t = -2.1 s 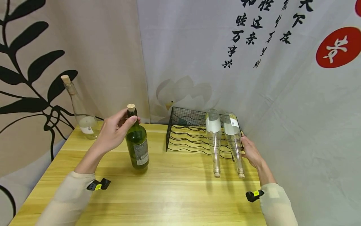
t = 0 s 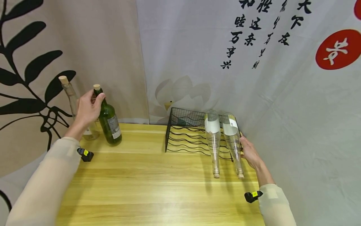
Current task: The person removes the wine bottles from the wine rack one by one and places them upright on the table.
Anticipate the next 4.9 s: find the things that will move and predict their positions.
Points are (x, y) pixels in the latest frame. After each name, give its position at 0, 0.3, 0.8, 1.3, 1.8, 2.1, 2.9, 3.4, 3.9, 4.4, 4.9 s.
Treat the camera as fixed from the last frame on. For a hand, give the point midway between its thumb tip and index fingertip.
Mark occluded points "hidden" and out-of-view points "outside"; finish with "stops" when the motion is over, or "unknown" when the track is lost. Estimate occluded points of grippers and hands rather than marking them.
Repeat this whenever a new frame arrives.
green glass wine bottle with cork: (109, 119) (107, 118) (106, 116) (104, 116) (102, 117) stops
left hand: (100, 95) (98, 93) (97, 94) (96, 92) (95, 92) (95, 92) (91, 84) (96, 83) (113, 87) (137, 100) (154, 114)

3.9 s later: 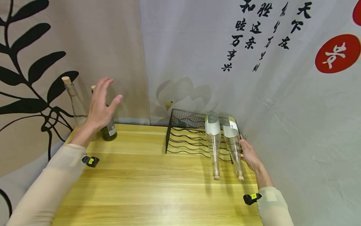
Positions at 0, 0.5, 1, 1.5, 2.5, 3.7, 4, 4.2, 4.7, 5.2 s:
left hand: (114, 88) (138, 101) (155, 115) (163, 124) (164, 128) stops

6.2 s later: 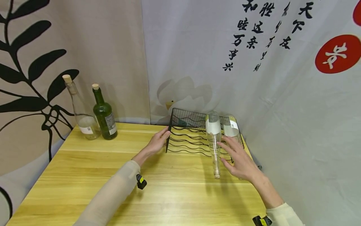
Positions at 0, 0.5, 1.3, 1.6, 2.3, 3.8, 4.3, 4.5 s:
clear glass bottle with white label and cork: (214, 140) (214, 140) (214, 140) (214, 140) (214, 140) (212, 134) (215, 130) (215, 129)
right hand: (216, 151) (214, 160) (208, 164) (207, 165) (206, 165) (206, 154) (213, 144) (215, 141)

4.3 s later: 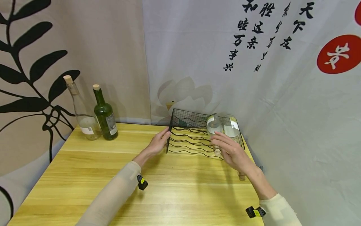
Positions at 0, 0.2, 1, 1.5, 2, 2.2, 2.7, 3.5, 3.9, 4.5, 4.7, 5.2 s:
clear glass bottle with white label and cork: (215, 131) (216, 129) (218, 127) (219, 126) (221, 124) (221, 124) (221, 124) (219, 135) (213, 146) (201, 160) (196, 164) (190, 168)
right hand: (213, 144) (215, 142) (218, 134) (219, 130) (223, 126) (225, 125) (230, 124) (233, 127) (224, 133) (206, 145) (201, 148) (192, 150)

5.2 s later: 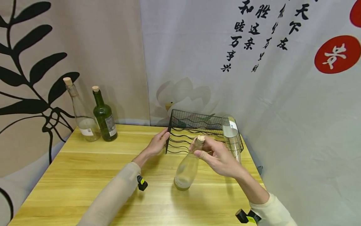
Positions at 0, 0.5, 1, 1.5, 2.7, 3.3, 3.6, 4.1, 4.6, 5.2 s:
right hand: (189, 150) (186, 151) (185, 150) (185, 149) (184, 148) (187, 144) (190, 143) (201, 141) (217, 134) (234, 126)

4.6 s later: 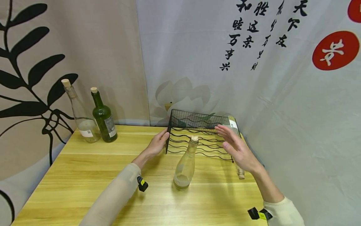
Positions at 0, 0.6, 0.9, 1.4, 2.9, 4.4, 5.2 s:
right hand: (217, 133) (234, 126) (240, 125) (242, 131) (238, 137) stops

